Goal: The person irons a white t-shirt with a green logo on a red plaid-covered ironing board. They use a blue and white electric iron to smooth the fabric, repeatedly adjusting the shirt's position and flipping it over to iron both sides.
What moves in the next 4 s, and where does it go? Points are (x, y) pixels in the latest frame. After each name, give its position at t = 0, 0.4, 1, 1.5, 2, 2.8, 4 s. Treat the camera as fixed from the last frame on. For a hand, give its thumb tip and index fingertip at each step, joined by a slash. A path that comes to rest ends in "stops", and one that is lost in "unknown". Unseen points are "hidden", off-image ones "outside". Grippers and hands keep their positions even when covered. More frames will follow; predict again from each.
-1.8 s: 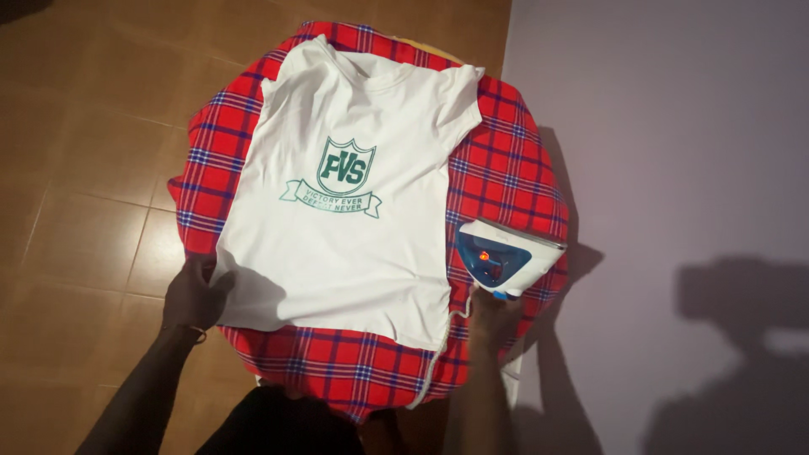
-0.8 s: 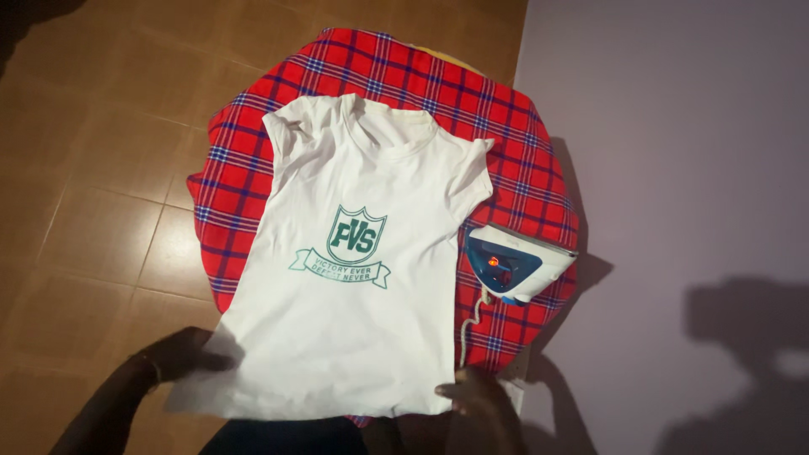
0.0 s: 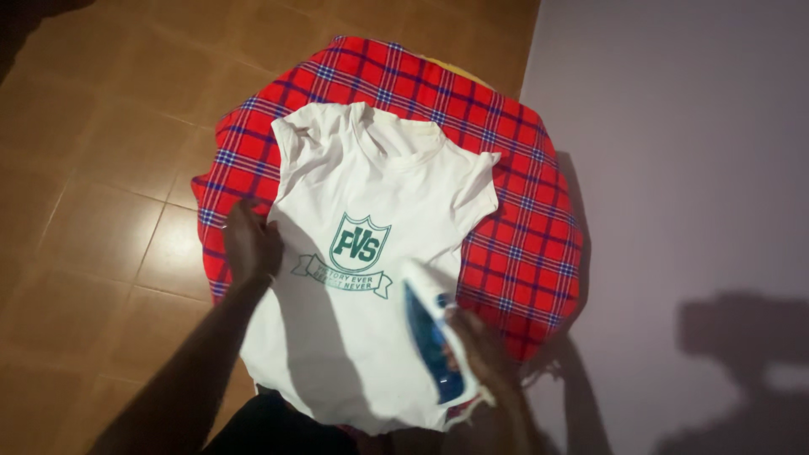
blue and white electric iron: (437, 335) (441, 282) (445, 266) (430, 263) (422, 253) (411, 222) (396, 207)
left hand: (281, 228)/(265, 208) (382, 298)/(384, 255) (400, 234)/(394, 190) (411, 188)/(411, 155) (445, 160)/(430, 156) (377, 195)/(384, 183) (338, 265)/(337, 222)
right hand: (448, 315)/(446, 318) (449, 261)/(445, 284) (458, 234)/(451, 258) (447, 236)/(440, 258) (438, 220)/(427, 244) (441, 182)/(419, 208) (414, 164)/(399, 191)

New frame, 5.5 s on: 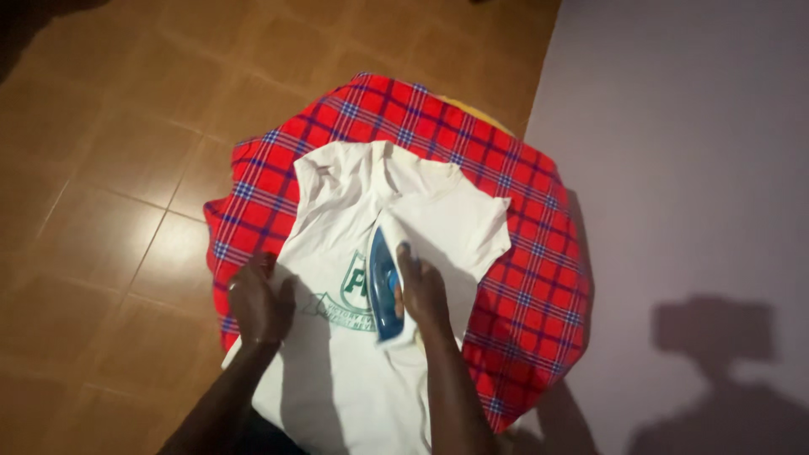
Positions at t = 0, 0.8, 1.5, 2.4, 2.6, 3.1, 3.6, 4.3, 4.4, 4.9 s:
white t-shirt with green logo: (362, 293) (371, 297) (377, 301) (378, 304) (375, 304) (377, 305) (370, 301) (367, 345) (365, 333) (367, 316)
blue and white electric iron: (392, 278) (302, 301) (309, 268) (364, 321) (325, 386) (394, 354) (443, 351) (411, 358) (393, 351) (359, 273)
left hand: (291, 280)/(273, 264) (277, 317)/(264, 315) (257, 392)/(240, 403) (262, 337)/(253, 336) (263, 338)/(254, 337) (261, 336)/(246, 333) (391, 437)/(395, 422) (405, 444)/(404, 441) (375, 411)/(376, 410) (318, 238)/(299, 247)
right hand: (398, 254)/(395, 289) (304, 271)/(302, 297) (299, 238)/(305, 262) (357, 298)/(365, 304) (320, 372)/(341, 354) (384, 345)/(388, 332) (450, 326)/(444, 352) (415, 330)/(412, 352) (391, 328)/(391, 346) (363, 250)/(359, 272)

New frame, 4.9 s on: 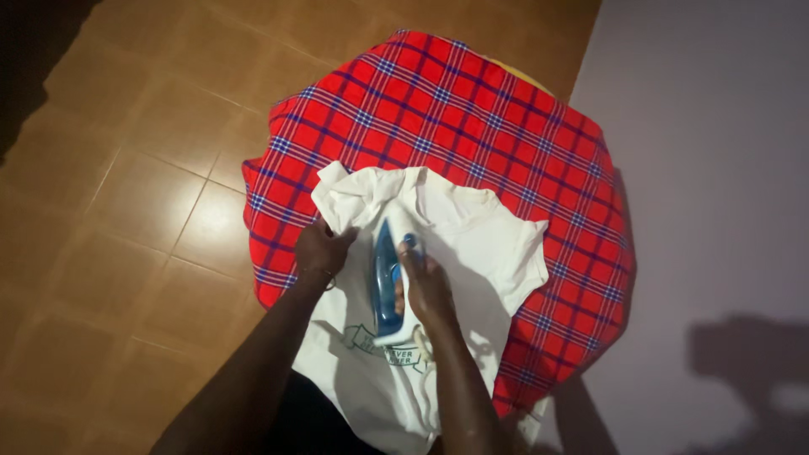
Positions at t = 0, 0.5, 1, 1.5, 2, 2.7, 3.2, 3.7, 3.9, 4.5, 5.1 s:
white t-shirt with green logo: (402, 316) (401, 316) (402, 316) (405, 318) (404, 316) (400, 311) (398, 313) (397, 321) (399, 328) stops
blue and white electric iron: (397, 276) (383, 270) (396, 248) (373, 257) (378, 192) (378, 249) (374, 181) (375, 242) (380, 201) (354, 294) (352, 284)
left hand: (354, 234)/(334, 242) (356, 190)/(353, 174) (348, 166)/(344, 163) (346, 169)/(341, 163) (346, 167)/(337, 164) (339, 167)/(332, 169) (338, 166)/(331, 164) (324, 222)/(297, 218) (337, 272)/(317, 278) (320, 281)/(311, 280) (324, 289)/(314, 284)
right hand: (402, 252)/(397, 274) (388, 240)/(385, 265) (404, 221)/(397, 244) (369, 228)/(367, 253) (378, 157)/(375, 188) (376, 221)/(379, 251) (373, 152)/(374, 182) (387, 217)/(378, 241) (393, 179)/(382, 197) (362, 273)/(356, 288) (361, 264)/(353, 282)

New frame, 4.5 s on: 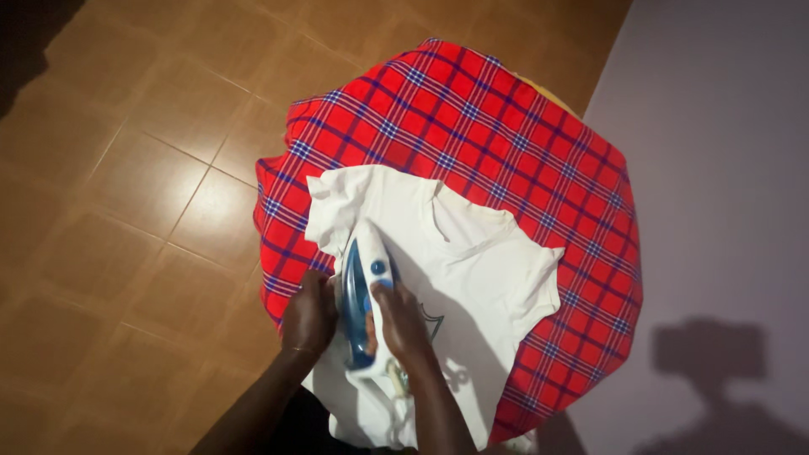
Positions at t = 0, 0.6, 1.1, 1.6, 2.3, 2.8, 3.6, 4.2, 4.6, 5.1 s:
blue and white electric iron: (367, 297) (364, 287) (437, 246) (432, 273) (481, 281) (487, 263) (495, 292) (413, 336) (403, 246) (365, 265)
left hand: (331, 282)/(323, 280) (336, 290)/(326, 285) (404, 281)/(395, 239) (401, 284)/(396, 241) (452, 246)/(442, 230) (445, 239)/(443, 240) (447, 245)/(438, 240) (442, 237)/(438, 234) (352, 180)/(346, 166) (323, 167)/(319, 167)
right hand: (376, 277)/(368, 291) (375, 269)/(365, 285) (445, 226)/(436, 235) (442, 257)/(435, 267) (506, 272)/(484, 285) (514, 251)/(489, 265) (523, 284)/(503, 289) (422, 331)/(417, 336) (415, 228)/(402, 240) (375, 248)/(365, 263)

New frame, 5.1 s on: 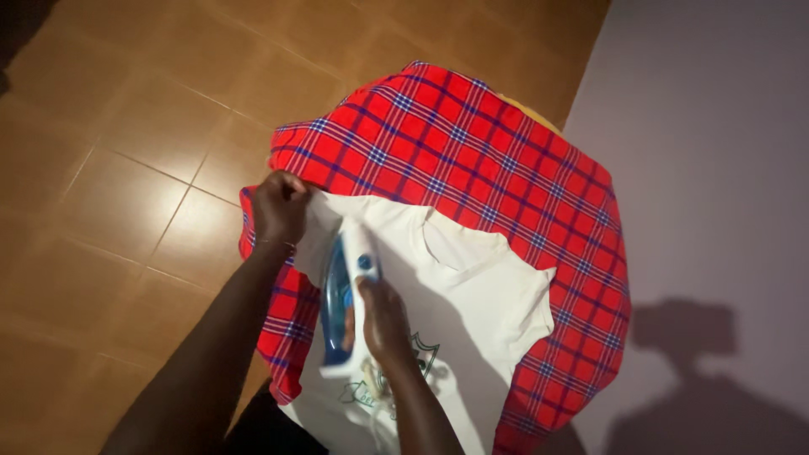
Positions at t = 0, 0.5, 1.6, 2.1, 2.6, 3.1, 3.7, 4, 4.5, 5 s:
blue and white electric iron: (350, 297) (350, 225) (358, 223) (334, 255) (339, 271) (329, 273) (322, 284) (315, 244) (350, 242) (338, 286)
left hand: (305, 191)/(301, 192) (321, 271)/(309, 267) (301, 295)/(300, 280) (322, 355)/(335, 368) (294, 196)/(294, 181) (292, 195)/(290, 192) (296, 198)/(292, 197) (281, 200)/(278, 203) (313, 250)/(301, 254) (302, 253)/(296, 254)
right hand: (360, 280)/(351, 294) (355, 198)/(350, 211) (366, 190)/(359, 206) (343, 225)/(335, 240) (352, 250)/(339, 262) (345, 242)/(335, 261) (325, 256)/(319, 271) (319, 228)/(315, 249) (362, 219)/(352, 234) (344, 262)/(337, 277)

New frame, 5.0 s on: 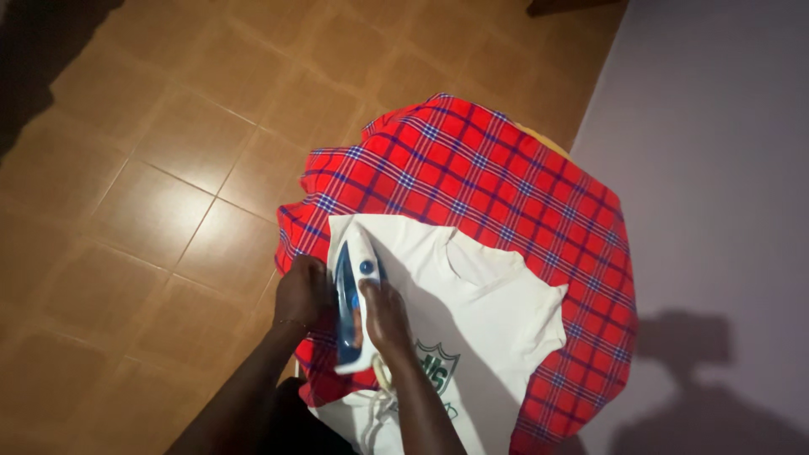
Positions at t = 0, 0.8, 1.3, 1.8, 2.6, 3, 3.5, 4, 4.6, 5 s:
white t-shirt with green logo: (427, 368) (428, 377) (421, 372) (413, 381) (418, 375) (406, 360) (410, 355) (375, 367) (402, 376) (410, 384)
blue and white electric iron: (358, 298) (397, 244) (405, 324) (405, 263) (385, 368) (464, 319) (454, 356) (572, 392) (597, 426) (538, 431)
left hand: (324, 266)/(317, 267) (341, 276)/(332, 282) (341, 263)/(324, 263) (354, 321)/(342, 340) (347, 332)/(329, 332) (338, 344)/(321, 348) (353, 337)/(333, 341) (321, 359)/(313, 345) (515, 406)/(513, 398) outside
right hand: (365, 276)/(357, 290) (406, 226)/(396, 239) (418, 311)/(408, 324) (416, 246)/(406, 257) (388, 363)/(393, 359) (465, 306)/(455, 309) (454, 351)/(451, 350) (581, 380)/(565, 383) (610, 420)/(599, 409) (552, 419)/(538, 411)

